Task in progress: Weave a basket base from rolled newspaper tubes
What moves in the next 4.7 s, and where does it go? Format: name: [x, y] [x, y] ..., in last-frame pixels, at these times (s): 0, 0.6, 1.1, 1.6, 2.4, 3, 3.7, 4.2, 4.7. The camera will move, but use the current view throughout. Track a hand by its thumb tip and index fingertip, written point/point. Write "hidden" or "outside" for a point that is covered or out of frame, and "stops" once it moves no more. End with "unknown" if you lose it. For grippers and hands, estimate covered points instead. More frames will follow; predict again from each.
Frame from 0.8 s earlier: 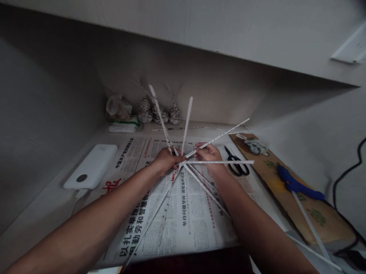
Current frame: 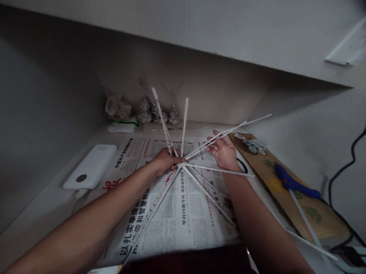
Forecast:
star-shaped woven newspaper tube base: [183, 164] [183, 165] [182, 160] [181, 159] [179, 160] [174, 148] [185, 155] [200, 153] [191, 156]
left hand: [188, 160]/[183, 158] [188, 162]/[180, 158] [187, 157]/[180, 154] [181, 156]/[180, 151] [186, 155]/[179, 151] [176, 143]/[168, 142] [186, 149]/[179, 147] [192, 156]/[192, 150] [186, 148]/[187, 147]
right hand: [214, 135]/[213, 134] [247, 127]/[233, 132] [187, 155]/[187, 152] [187, 158]/[183, 158] [186, 161]/[181, 159] [185, 156]/[187, 161] [186, 147]/[186, 148] [203, 143]/[204, 150] unknown

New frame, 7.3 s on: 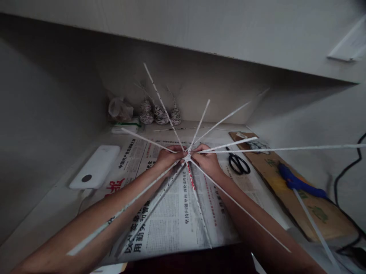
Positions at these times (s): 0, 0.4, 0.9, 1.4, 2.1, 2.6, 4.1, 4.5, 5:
left hand: [191, 154]/[185, 149] [191, 155]/[186, 148] [193, 157]/[186, 153] [191, 155]/[185, 153] [188, 157]/[184, 156] [191, 155]/[184, 156] [190, 156]/[187, 156] [194, 159]/[188, 156] [186, 152]/[184, 151]

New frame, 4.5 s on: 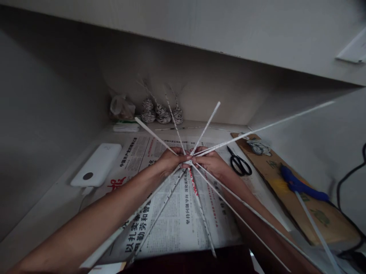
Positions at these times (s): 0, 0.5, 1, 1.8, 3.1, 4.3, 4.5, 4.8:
star-shaped woven newspaper tube base: [189, 161] [186, 156] [185, 154] [188, 156] [190, 158] [190, 159] [189, 159] [187, 161]
left hand: [196, 159]/[190, 156] [188, 152]/[186, 151] [187, 149]/[182, 150] [191, 152]/[187, 151] [193, 157]/[188, 151] [190, 155]/[186, 156] stops

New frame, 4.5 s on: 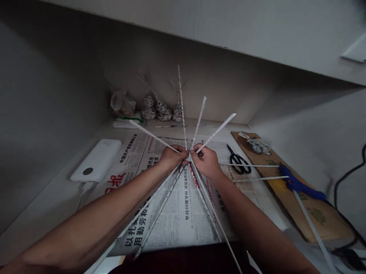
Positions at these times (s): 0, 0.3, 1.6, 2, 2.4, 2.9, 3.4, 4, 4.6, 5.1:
star-shaped woven newspaper tube base: [189, 157] [188, 159] [186, 162] [186, 165] [184, 161] [184, 161] [186, 160] [186, 160] stops
left hand: [190, 153]/[187, 152] [191, 153]/[187, 152] [186, 152]/[186, 151] [190, 163]/[189, 158] [188, 156]/[185, 153] stops
right hand: [192, 152]/[192, 154] [191, 153]/[192, 156] [190, 157]/[190, 160] [190, 154]/[190, 155] [192, 155]/[191, 155] [191, 158]/[188, 160] [189, 152]/[191, 153] [191, 152]/[193, 152] [187, 157]/[190, 159] [189, 162]/[192, 158]

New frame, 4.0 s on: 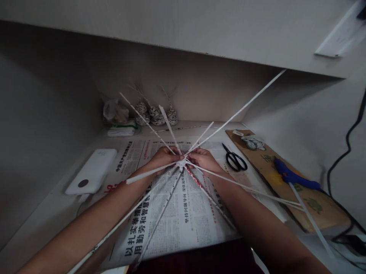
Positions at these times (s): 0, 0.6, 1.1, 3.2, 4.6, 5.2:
star-shaped woven newspaper tube base: [182, 163] [180, 164] [179, 165] [174, 154] [177, 158] [177, 159]
left hand: [186, 159]/[183, 155] [184, 160]/[182, 156] [186, 159]/[178, 157] [179, 148]/[176, 149] [181, 152]/[177, 150] [183, 154]/[178, 149]
right hand: [186, 154]/[188, 154] [183, 160]/[186, 161] [184, 165]/[188, 160] [190, 148]/[190, 153] [189, 159]/[182, 157] [186, 159]/[183, 156]

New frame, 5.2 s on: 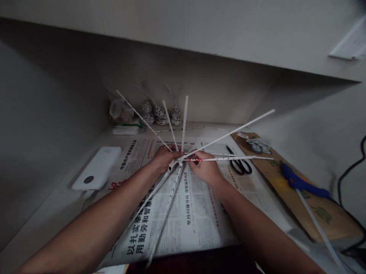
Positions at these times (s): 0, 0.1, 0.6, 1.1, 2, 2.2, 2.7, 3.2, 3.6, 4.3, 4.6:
star-shaped woven newspaper tube base: [180, 160] [180, 160] [181, 158] [183, 158] [190, 159] stops
right hand: [190, 159]/[187, 157] [189, 159]/[188, 152] [188, 159]/[186, 154] [187, 155]/[188, 157] [194, 153]/[194, 156] [191, 154]/[192, 155] [188, 156]/[189, 156] [191, 155]/[190, 156] stops

